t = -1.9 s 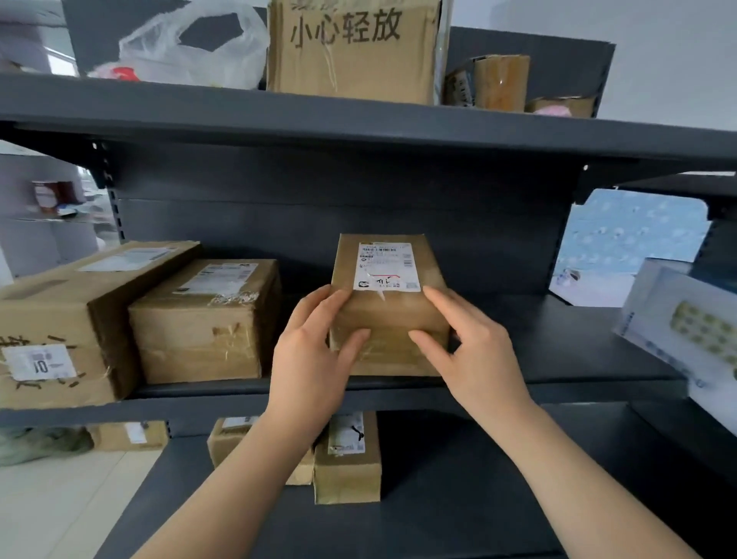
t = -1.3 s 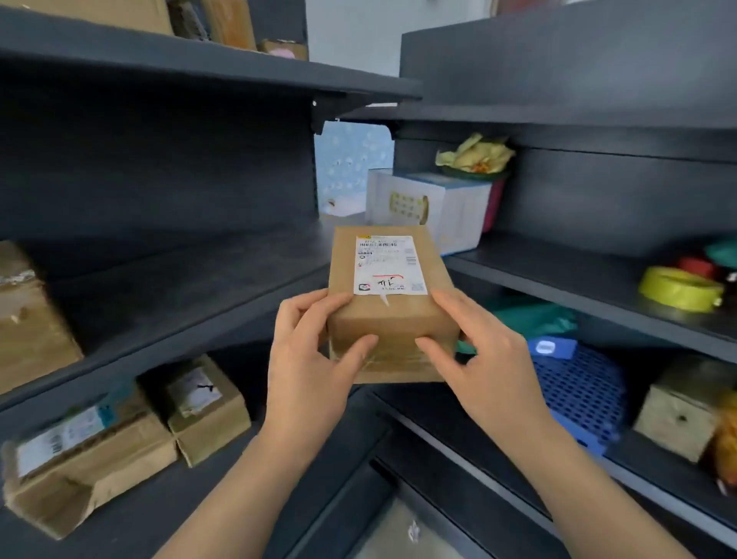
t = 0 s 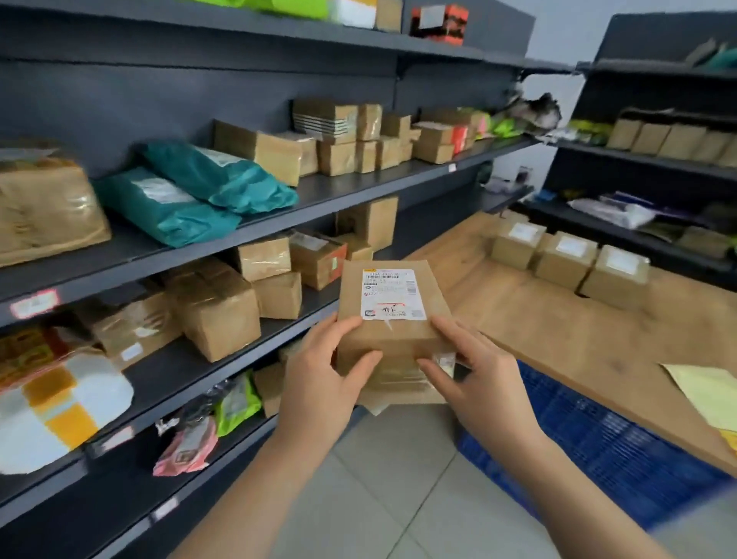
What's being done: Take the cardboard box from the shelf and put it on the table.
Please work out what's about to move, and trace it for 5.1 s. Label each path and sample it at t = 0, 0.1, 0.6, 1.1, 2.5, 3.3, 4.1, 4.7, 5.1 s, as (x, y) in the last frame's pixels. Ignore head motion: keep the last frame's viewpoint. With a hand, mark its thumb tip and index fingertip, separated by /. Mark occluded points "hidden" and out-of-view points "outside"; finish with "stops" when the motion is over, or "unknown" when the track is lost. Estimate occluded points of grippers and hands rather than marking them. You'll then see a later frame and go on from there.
small cardboard box with red-marked label: (391, 323) (419, 306) (490, 270) (510, 264) (506, 267) (506, 267) hidden hidden hidden
left hand: (378, 355)/(365, 315) (406, 329)/(395, 293) (477, 263)/(474, 241) (506, 255)/(503, 242) (487, 256)/(488, 247) (422, 275)/(404, 271) outside unknown
right hand: (420, 367)/(426, 314) (445, 344)/(452, 298) (503, 278)/(516, 252) (524, 268)/(533, 251) (508, 260)/(512, 254) (434, 266)/(425, 257) outside unknown

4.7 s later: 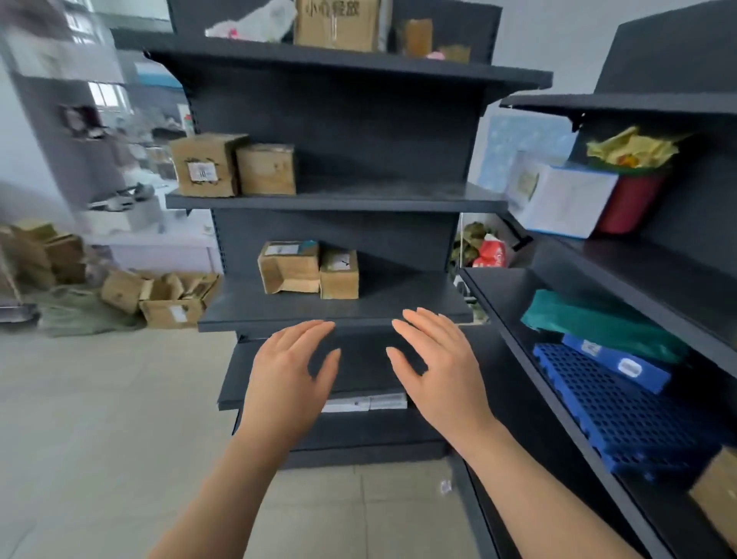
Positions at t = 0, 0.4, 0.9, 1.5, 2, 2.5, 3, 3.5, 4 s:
small cardboard box with crinkled tape: (267, 168) (267, 168) (267, 168) (272, 162) (294, 160) (302, 162) (320, 151) (383, 209) (536, 373)
left hand: (333, 356)/(329, 329) (282, 265)/(274, 246) (247, 174)/(240, 158) (265, 153)/(255, 145) (291, 158)/(284, 147) (298, 162)/(285, 144) (311, 157)/(308, 136) (369, 222)/(379, 193) (498, 387)/(535, 343)
right hand: (395, 346)/(396, 322) (334, 250)/(335, 238) (288, 182)/(293, 168) (280, 160)/(285, 144) (308, 161)/(310, 146) (312, 164)/(314, 144) (329, 162)/(338, 137) (384, 229)/(412, 203) (522, 420)/(596, 395)

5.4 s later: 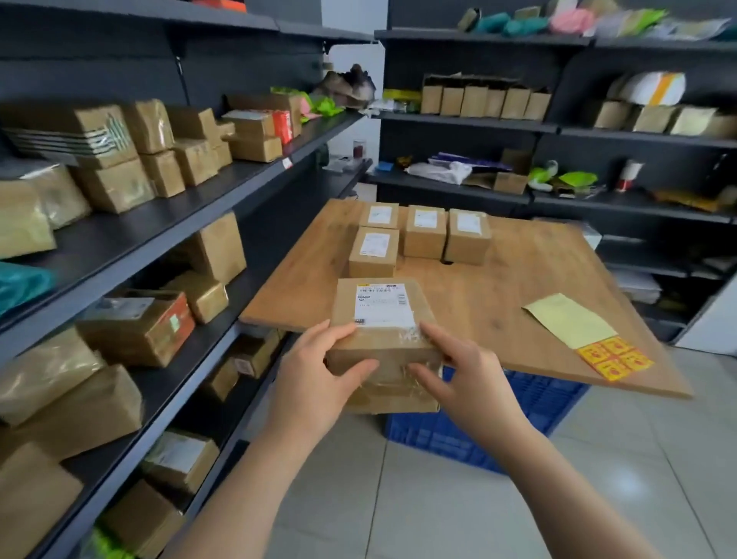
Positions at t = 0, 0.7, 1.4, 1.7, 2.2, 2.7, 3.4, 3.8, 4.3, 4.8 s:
small cardboard box with crinkled tape: (383, 337) (448, 271) (431, 265) stops
left hand: (375, 363)/(356, 319) (454, 267)/(442, 247) (429, 267)/(422, 253) (422, 278)/(417, 263) (428, 256)/(416, 251) (392, 284)/(368, 279) outside unknown
right hand: (411, 369)/(416, 317) (476, 271)/(479, 247) (448, 271)/(450, 257) (442, 278)/(445, 265) (444, 267)/(443, 254) (404, 280)/(387, 268) outside unknown

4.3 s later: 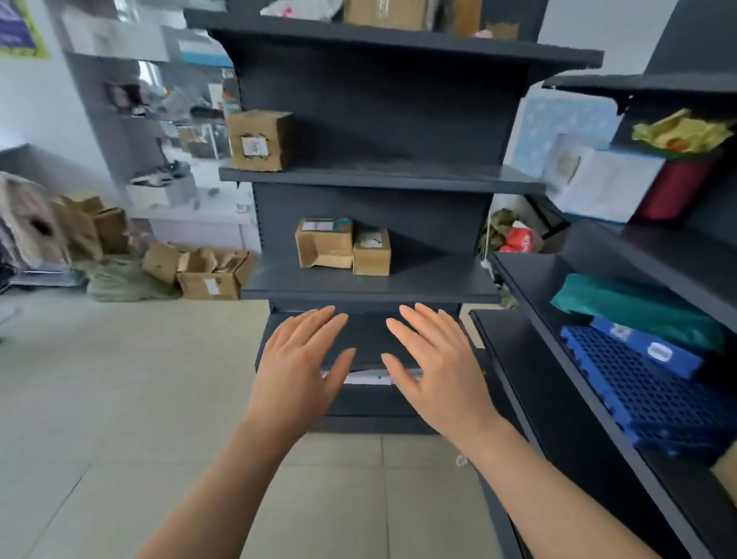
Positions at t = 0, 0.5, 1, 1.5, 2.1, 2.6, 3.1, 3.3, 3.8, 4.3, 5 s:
long cardboard box with barcode and '10' label: (260, 139) (260, 139) (260, 139) (262, 133) (265, 128) (311, 156) (432, 272) (520, 386) outside hidden hidden
left hand: (348, 353)/(339, 320) (262, 254)/(252, 234) (237, 166)/(229, 148) (255, 124)/(241, 104) (256, 128)/(249, 111) (286, 160)/(297, 139) (384, 275)/(419, 241) (455, 384)/(504, 338) outside unknown
right hand: (389, 352)/(391, 321) (296, 243)/(299, 227) (269, 165)/(274, 154) (265, 127)/(271, 108) (259, 129)/(276, 108) (295, 166)/(322, 143) (391, 284)/(447, 262) (459, 394)/(550, 389) unknown

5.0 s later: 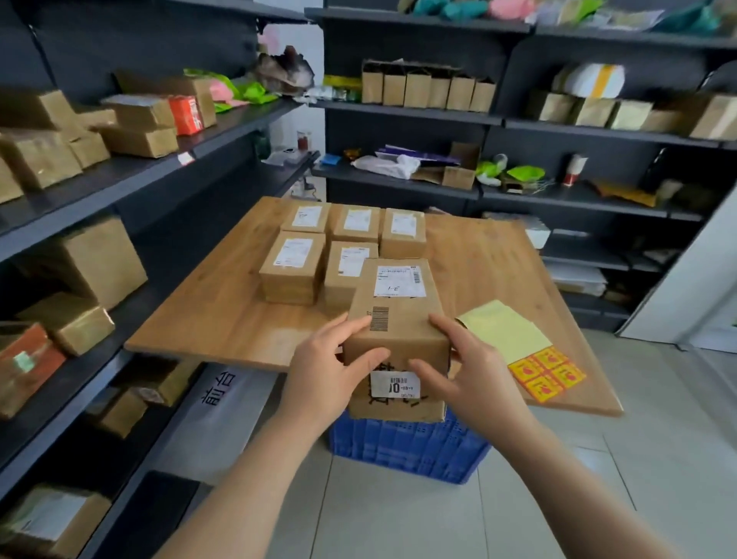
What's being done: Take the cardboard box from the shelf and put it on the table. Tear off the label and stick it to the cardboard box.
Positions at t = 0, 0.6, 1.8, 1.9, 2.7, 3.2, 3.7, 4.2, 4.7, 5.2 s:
long cardboard box with barcode and '10' label: (397, 330) (418, 285) stops
yellow sheet of fragile stickers: (518, 346) (518, 346) (518, 346) (518, 346) (518, 346) (526, 354) (527, 328) (506, 305) (502, 299) (497, 299)
red and yellow fragile sticker: hidden hidden hidden hidden (525, 366) (524, 361) (527, 339) (515, 314) (508, 309) (507, 307)
left hand: (387, 351)/(372, 310) (408, 289)/(402, 267) (414, 305)/(405, 287) (415, 303)/(405, 286) (509, 339)/(503, 323) (513, 354)/(507, 337) (507, 339)/(508, 339) (509, 327)/(506, 324) (506, 322)/(503, 320) (503, 320)/(501, 318)
right hand: (411, 361)/(429, 310) (425, 297)/(439, 272) (430, 312)/(436, 286) (431, 311)/(436, 285) (538, 357)/(548, 343) (532, 361)/(538, 337) (528, 348)/(529, 344) (518, 332)/(518, 330) (515, 327)/(512, 328) (511, 326)/(509, 325)

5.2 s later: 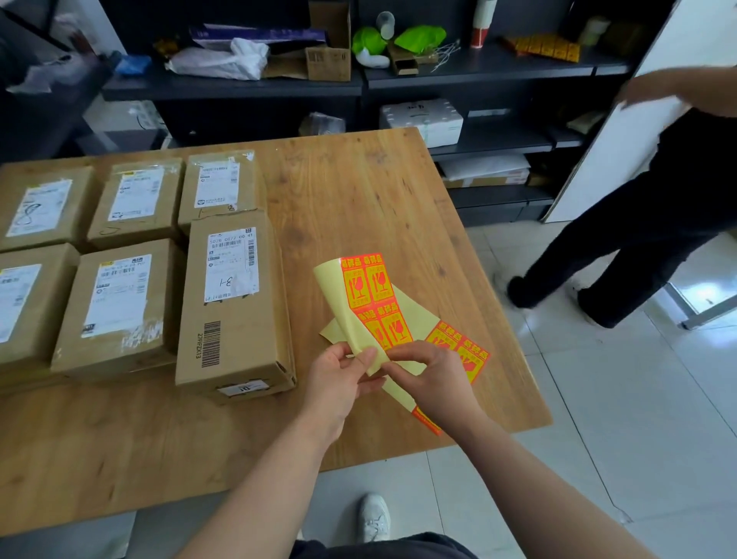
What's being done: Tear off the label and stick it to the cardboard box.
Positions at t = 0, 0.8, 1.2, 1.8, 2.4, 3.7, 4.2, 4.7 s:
yellow sheet of fragile stickers: (364, 309) (378, 322) (383, 339) (379, 329) (372, 327) stops
red and yellow fragile sticker: (374, 331) (392, 347) (404, 351) (435, 330) (388, 341) (238, 323) (239, 296) (246, 292)
left hand: (373, 350)/(373, 342) (369, 361)/(368, 361) (353, 367)/(351, 375) (366, 346)/(348, 333) (376, 323)/(375, 339) (220, 311)/(224, 327) (225, 287)/(224, 308) (227, 283)/(215, 310)
right hand: (384, 363)/(383, 358) (407, 352)/(405, 359) (428, 344)/(425, 352) (449, 329)/(447, 332) (395, 345)/(397, 345) (264, 311)/(268, 324) (263, 284)/(262, 302) (269, 283)/(282, 302)

